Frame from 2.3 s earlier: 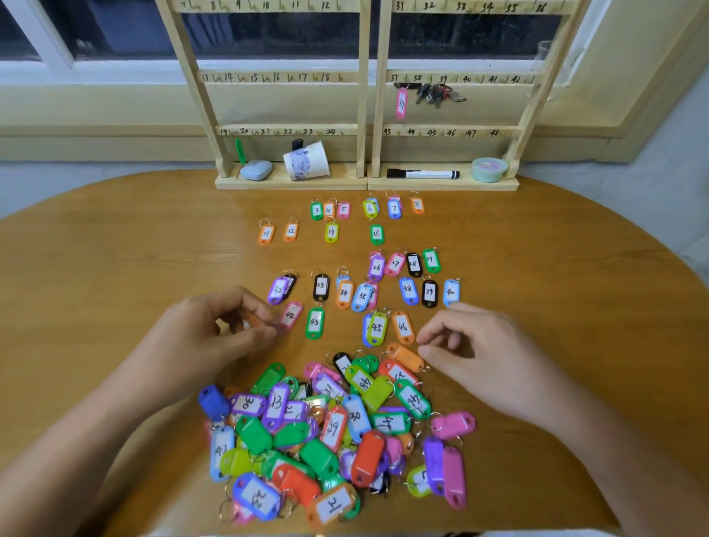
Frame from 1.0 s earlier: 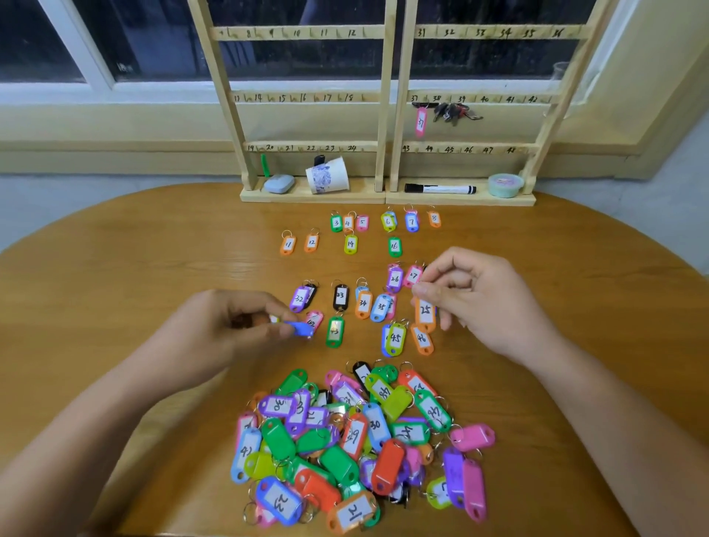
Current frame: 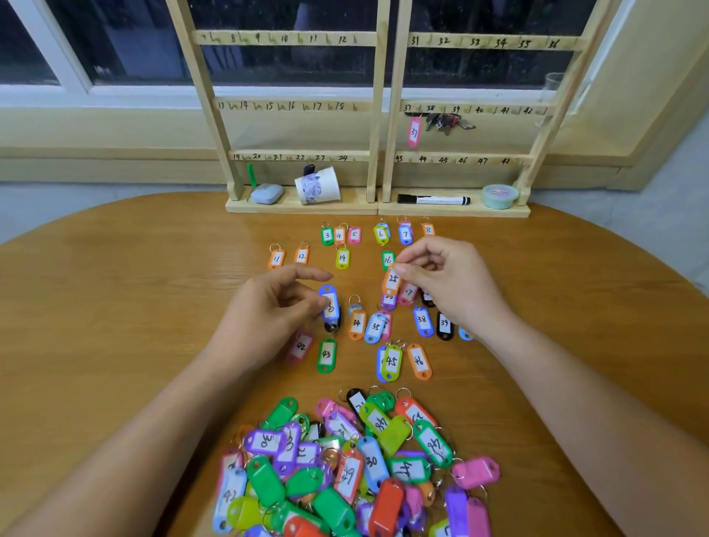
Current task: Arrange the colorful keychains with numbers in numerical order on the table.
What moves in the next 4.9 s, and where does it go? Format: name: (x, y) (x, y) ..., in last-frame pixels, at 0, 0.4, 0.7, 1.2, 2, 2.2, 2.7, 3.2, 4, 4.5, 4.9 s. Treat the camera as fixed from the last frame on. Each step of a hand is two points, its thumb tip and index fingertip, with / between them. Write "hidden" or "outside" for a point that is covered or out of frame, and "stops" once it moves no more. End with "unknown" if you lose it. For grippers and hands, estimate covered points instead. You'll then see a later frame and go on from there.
blue key tag 9: (330, 306) (318, 296) (307, 281) (315, 273) (426, 238) (451, 225) (432, 228) (435, 231) stops
orange key tag 25: (392, 280) (369, 288) stops
green key tag 46: (432, 442) (432, 442) (432, 442) (432, 442) (432, 442) (432, 442) (432, 442) (432, 442) (432, 442) (432, 442) (433, 426)
left hand: (324, 299)/(329, 280) (311, 289)/(302, 289) (307, 288)/(313, 270) (319, 281)/(314, 270) (404, 242)/(407, 232) (400, 240)/(405, 232) (406, 237)/(418, 231) (395, 236)/(402, 226) (315, 379)/(322, 364) (346, 414)/(353, 386) (364, 411)/(368, 386)
right hand: (397, 270)/(399, 265) (368, 267)/(373, 271) (373, 263)/(379, 269) (437, 263)/(434, 269) (430, 240)/(432, 237) (455, 225)/(455, 222) (441, 223)/(434, 224) (439, 232)/(442, 235) (455, 326)/(455, 333) (424, 433)/(436, 415) (423, 435)/(448, 430)

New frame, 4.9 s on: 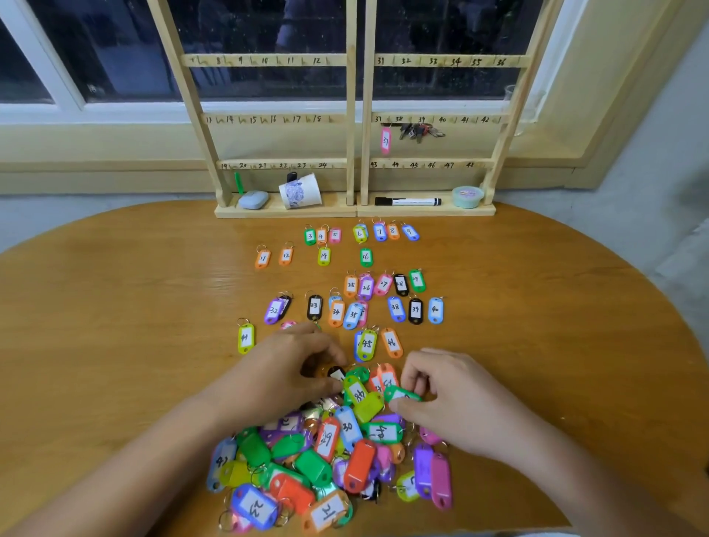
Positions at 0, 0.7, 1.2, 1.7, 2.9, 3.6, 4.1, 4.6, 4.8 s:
black key tag 21: (336, 375) (337, 346) (323, 293) (336, 306) (306, 286) (308, 295) (316, 304) (320, 310) (321, 310)
green key tag 46: (403, 396) (393, 304) (381, 295) (368, 294) (403, 264) (388, 310) (402, 333) (380, 338) (384, 339)
left hand: (342, 386)/(345, 364) (334, 346)/(324, 342) (320, 297)/(319, 282) (342, 311)/(335, 302) (303, 273)/(306, 268) (304, 280)/(307, 277) (315, 293)/(317, 291) (321, 297)/(319, 294) (322, 297)/(319, 295)
right hand: (393, 403)/(415, 398) (393, 296)/(391, 311) (384, 298)/(386, 287) (374, 292)/(370, 290) (409, 269)/(411, 257) (395, 311)/(396, 304) (409, 335)/(414, 328) (389, 337)/(401, 332) (396, 363)/(405, 342)

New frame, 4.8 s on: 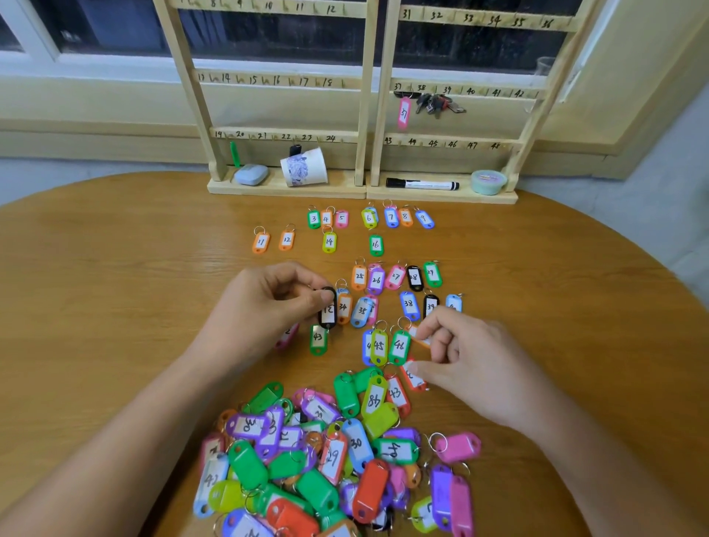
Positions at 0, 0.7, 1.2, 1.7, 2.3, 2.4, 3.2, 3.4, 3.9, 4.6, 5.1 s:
black key tag 21: (328, 307) (329, 310) (334, 314) (328, 296) (324, 289) (324, 289) (315, 282) (307, 283) (245, 259) (252, 272) (251, 271)
orange key tag 46: (419, 335) (423, 333) (414, 340) (398, 348) stops
red key tag 23: (413, 375) (413, 375) (413, 375) (413, 375) (413, 375) (430, 384) (392, 294) (388, 280) (386, 273) (385, 270) (356, 270)
left hand: (330, 293)/(327, 290) (332, 296)/(328, 295) (334, 303)/(328, 301) (321, 299)/(319, 281) (319, 290)/(308, 291) (320, 290)/(300, 296) (308, 283)/(317, 266) (301, 278)/(308, 269) (243, 249)/(240, 246) (253, 259)/(239, 255) (246, 248)/(237, 249)
right hand: (411, 369)/(422, 346) (422, 341)/(426, 329) (421, 338)/(426, 328) (405, 346)/(412, 329) (421, 386)/(439, 366) (420, 400)/(432, 370) (395, 289)/(405, 284) (392, 277)/(393, 282) (396, 284)/(392, 285) (395, 282)/(388, 292) (363, 282)/(365, 281)

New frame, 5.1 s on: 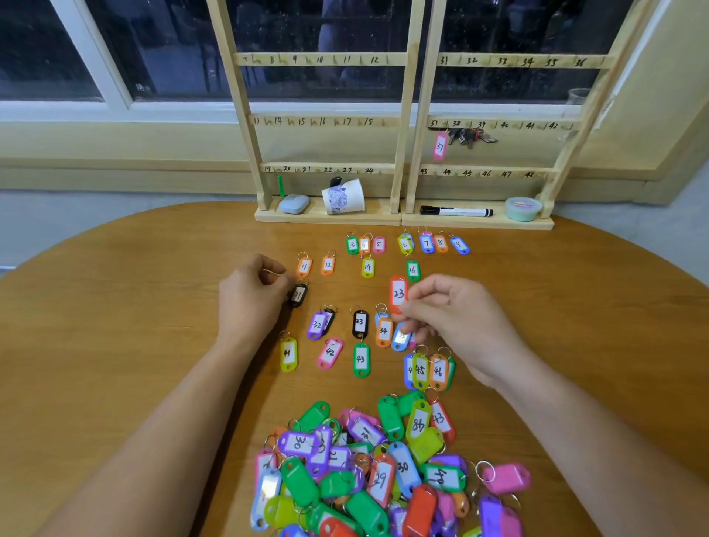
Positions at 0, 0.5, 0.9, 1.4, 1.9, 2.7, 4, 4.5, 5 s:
red key tag 23: (399, 296) (352, 285) stops
yellow key tag 48: (419, 421) (419, 421) (419, 421) (419, 421) (420, 416) (489, 363) (489, 377) stops
green key tag 9: (312, 416) (312, 416) (312, 416) (312, 416) (313, 417) (327, 417) (373, 339) (373, 344) (387, 358)
left hand: (292, 273)/(284, 274) (291, 274)/(285, 277) (291, 275)/(284, 276) (322, 327)/(317, 325) (318, 409)/(316, 394) (319, 410)/(313, 400) (375, 348)/(364, 338) (373, 347)/(367, 324) (378, 354)/(374, 338)
right hand: (405, 307)/(406, 306) (354, 279)/(365, 289) (360, 282)/(369, 293) (403, 365)/(411, 372) (423, 422)/(412, 405) (495, 362)/(494, 364) (501, 375)/(522, 393) (492, 370)/(509, 389) (393, 352)/(398, 349)

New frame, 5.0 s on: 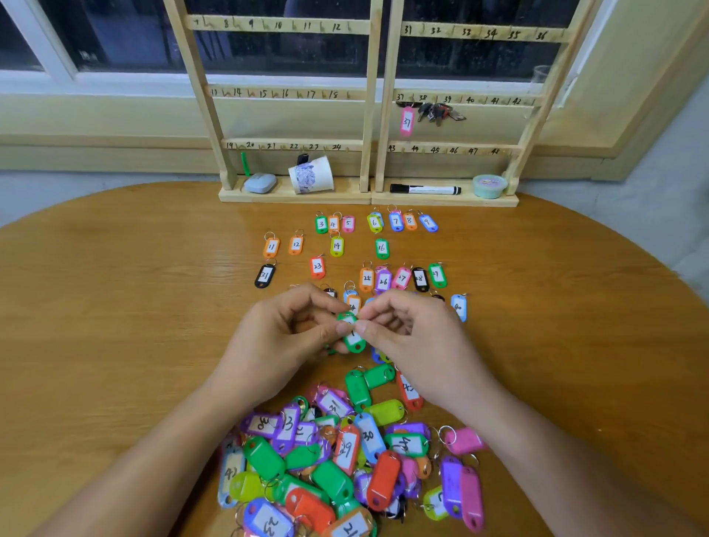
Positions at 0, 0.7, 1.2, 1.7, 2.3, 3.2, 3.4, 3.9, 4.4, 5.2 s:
green key tag 9: (351, 332) (431, 215) (422, 222) stops
red key tag 43: (409, 389) (409, 389) (409, 389) (409, 389) (409, 389) (416, 391) (419, 391) (329, 308) (334, 324) (330, 330)
pink key tag 12: (465, 441) (465, 441) (465, 441) (465, 441) (465, 441) (478, 424) (477, 401) (426, 317) (399, 296) (423, 269)
left hand: (343, 329)/(340, 313) (320, 305)/(323, 299) (320, 306)/(323, 301) (307, 310)/(309, 308) (318, 394)/(324, 380) (415, 392)/(420, 378) (418, 390)/(416, 377) (326, 303)/(336, 297) (331, 323)/(321, 307) (339, 316)/(325, 276)
right hand: (358, 327)/(363, 323) (437, 207)/(441, 205) (432, 214)/(431, 213) (451, 239)/(447, 238) (462, 424)/(463, 416) (484, 434)/(492, 428) (480, 414)/(485, 404) (433, 323)/(430, 312) (415, 296)/(407, 288) (427, 278)/(425, 283)

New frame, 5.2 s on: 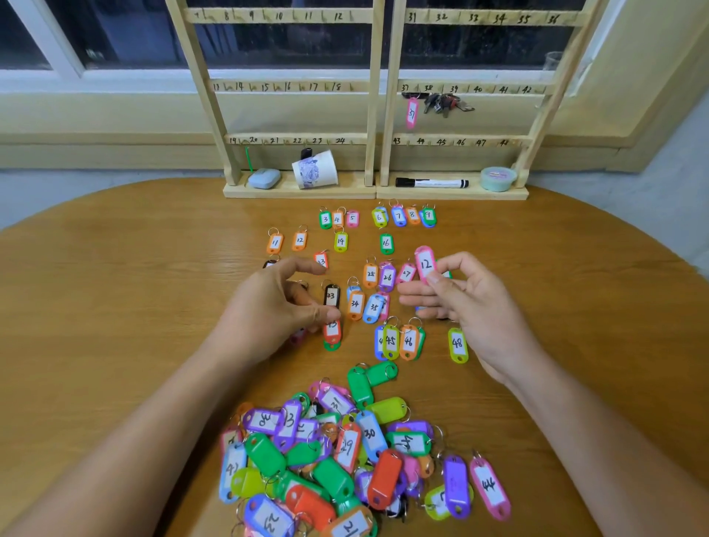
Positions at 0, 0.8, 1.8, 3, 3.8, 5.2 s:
red key tag 43: (332, 327) (326, 341) (326, 341) (326, 341) (326, 341) hidden
pink key tag 12: (427, 265) (340, 241) (297, 243) stops
purple key tag 30: (264, 421) (264, 421) (264, 421) (268, 386) (280, 366) (389, 340)
light blue key tag 30: (372, 434) (372, 434) (372, 434) (372, 434) (365, 435) (389, 362)
left hand: (341, 313)/(327, 272) (292, 292)/(284, 282) (264, 387)/(257, 377) (261, 388)/(254, 386) (266, 373)/(260, 366) (378, 340)/(376, 341)
right hand: (431, 274)/(429, 279) (344, 250)/(349, 244) (309, 262)/(310, 264) (363, 424)/(388, 426) (352, 458)/(389, 436) (401, 335)/(412, 372)

